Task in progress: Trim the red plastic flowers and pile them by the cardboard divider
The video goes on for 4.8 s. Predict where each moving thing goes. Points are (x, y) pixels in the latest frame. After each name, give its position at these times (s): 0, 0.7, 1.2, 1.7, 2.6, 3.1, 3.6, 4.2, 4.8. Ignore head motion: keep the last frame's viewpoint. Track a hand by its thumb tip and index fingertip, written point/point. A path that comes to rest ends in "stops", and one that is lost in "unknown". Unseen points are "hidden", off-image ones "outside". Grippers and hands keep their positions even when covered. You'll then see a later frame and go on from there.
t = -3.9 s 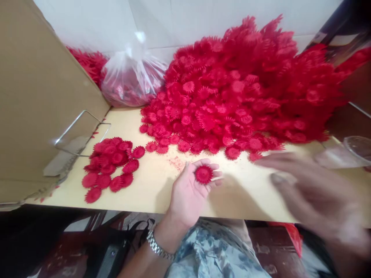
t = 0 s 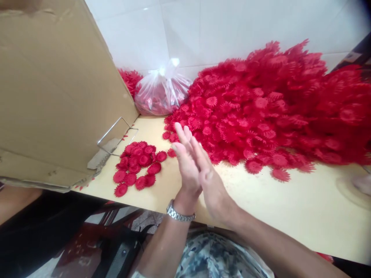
left hand: (178, 144)/(186, 128) (178, 149)/(191, 121) (174, 151)/(186, 123) (181, 145)/(192, 130) (183, 149)/(196, 137) (184, 149)/(199, 135) (173, 150)/(191, 131) (167, 153)/(191, 133) (180, 148)/(193, 143)
right hand: (204, 149)/(194, 125) (208, 145)/(201, 122) (208, 147)/(197, 123) (210, 134)/(211, 114) (196, 145)/(187, 122) (191, 147)/(192, 121) (185, 147)/(187, 125) (182, 149)/(185, 121) (202, 129)/(192, 116)

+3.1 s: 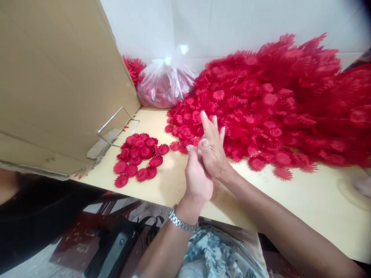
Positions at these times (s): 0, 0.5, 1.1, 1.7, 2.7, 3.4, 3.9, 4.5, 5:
stack of red plastic flowers: hidden hidden hidden (198, 164) (208, 166) (212, 172) (218, 173) (219, 178) (206, 182)
left hand: (190, 142)/(206, 128) (178, 142)/(197, 123) (172, 144)/(197, 126) (184, 141)/(198, 136) (210, 168)/(212, 156) (216, 172)/(216, 162) (220, 173)/(220, 164) (216, 175)/(222, 165) (212, 175)/(212, 175)
right hand: (199, 140)/(199, 113) (192, 139)/(194, 117) (189, 141)/(193, 112) (211, 121)/(200, 108) (211, 168)/(210, 170) outside outside (256, 194)/(243, 180) (237, 188)/(227, 180)

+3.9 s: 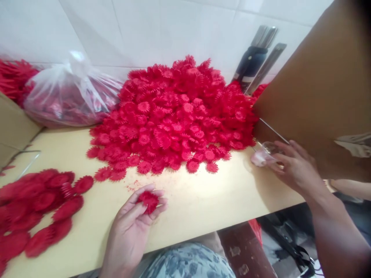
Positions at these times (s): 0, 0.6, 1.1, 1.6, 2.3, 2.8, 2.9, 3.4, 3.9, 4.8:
stack of red plastic flowers: (148, 202) (147, 208) (136, 219) (136, 226) (113, 223) (107, 222) (109, 222) (105, 210) (105, 206) (97, 221)
left hand: (150, 201)/(151, 189) (143, 207)/(150, 191) (141, 207)/(144, 205) (131, 208)/(143, 220) (116, 202)/(117, 218) (100, 202)/(109, 214) (99, 201)/(112, 206) (107, 191)/(110, 197) (95, 187)/(106, 205) (90, 196)/(103, 217)
right hand: (268, 159)/(269, 159) (183, 213)/(168, 203) (168, 213)/(155, 209) (137, 218)/(143, 217) (112, 193)/(115, 188) (129, 152)/(126, 156) (141, 138)/(136, 137) (101, 186)/(108, 190) (111, 180)/(117, 186) (98, 206)/(109, 207)

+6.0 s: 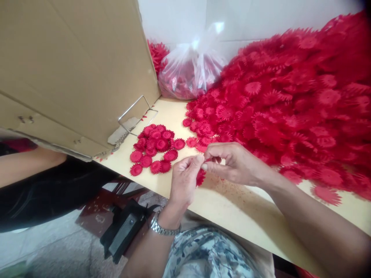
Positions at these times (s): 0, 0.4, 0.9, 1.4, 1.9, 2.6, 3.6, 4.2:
left hand: (203, 155)/(200, 171) (197, 155)/(203, 168) (206, 157)/(199, 170) (201, 159)/(206, 168) (205, 156)/(202, 171) (206, 166)/(206, 169) (210, 169)/(205, 178) (205, 162)/(201, 176)
right hand: (203, 167)/(209, 171) (236, 127)/(235, 124) (210, 154)/(210, 158) (232, 132)/(232, 133) (203, 169)/(207, 170) (239, 126)/(237, 128) (233, 138)/(232, 145) (204, 166)/(205, 167)

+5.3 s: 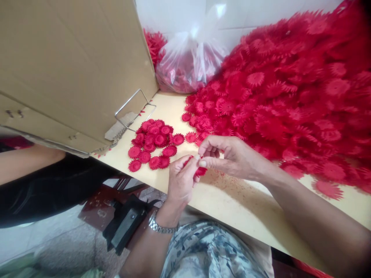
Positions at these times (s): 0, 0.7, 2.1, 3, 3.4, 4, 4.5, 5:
stack of red plastic flowers: (198, 168) (198, 158) (196, 158) (208, 148) (218, 153) (227, 161) (235, 163) (237, 160)
left hand: (200, 154)/(196, 169) (205, 163)/(207, 161) (199, 156)/(197, 157) (210, 145)/(208, 150) (219, 150)/(213, 152) (229, 158)/(228, 156) (236, 160)/(236, 158) (244, 148)/(243, 152)
right hand: (199, 163)/(203, 161) (198, 160)/(197, 161) (199, 158)/(202, 160) (210, 137)/(216, 149) (220, 141)/(227, 152) (237, 164)/(234, 167) (248, 156)/(253, 168) (253, 155)/(243, 157)

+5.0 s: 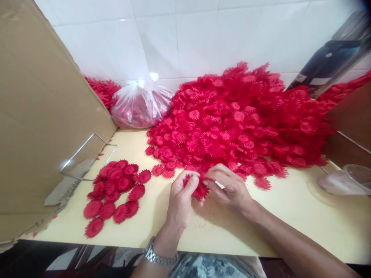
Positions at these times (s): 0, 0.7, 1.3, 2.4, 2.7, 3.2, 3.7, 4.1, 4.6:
stack of red plastic flowers: (198, 188) (194, 188) (196, 192) (201, 199) (202, 199) (188, 194) (186, 193) (187, 192) (170, 194)
left hand: (199, 176)/(200, 178) (195, 184)/(195, 183) (204, 186)/(203, 187) (209, 192)/(210, 193) (210, 194)/(212, 200) (188, 186)/(187, 190) (190, 183)/(191, 186) (191, 189)/(189, 184) (184, 187)/(186, 186)
right hand: (207, 180)/(202, 183) (206, 178)/(211, 187) (205, 183)/(218, 193) (205, 191)/(216, 194) (208, 198)/(215, 197) (220, 164)/(222, 171) (196, 176)/(196, 179) (196, 167)/(194, 162) (202, 180)/(206, 184)

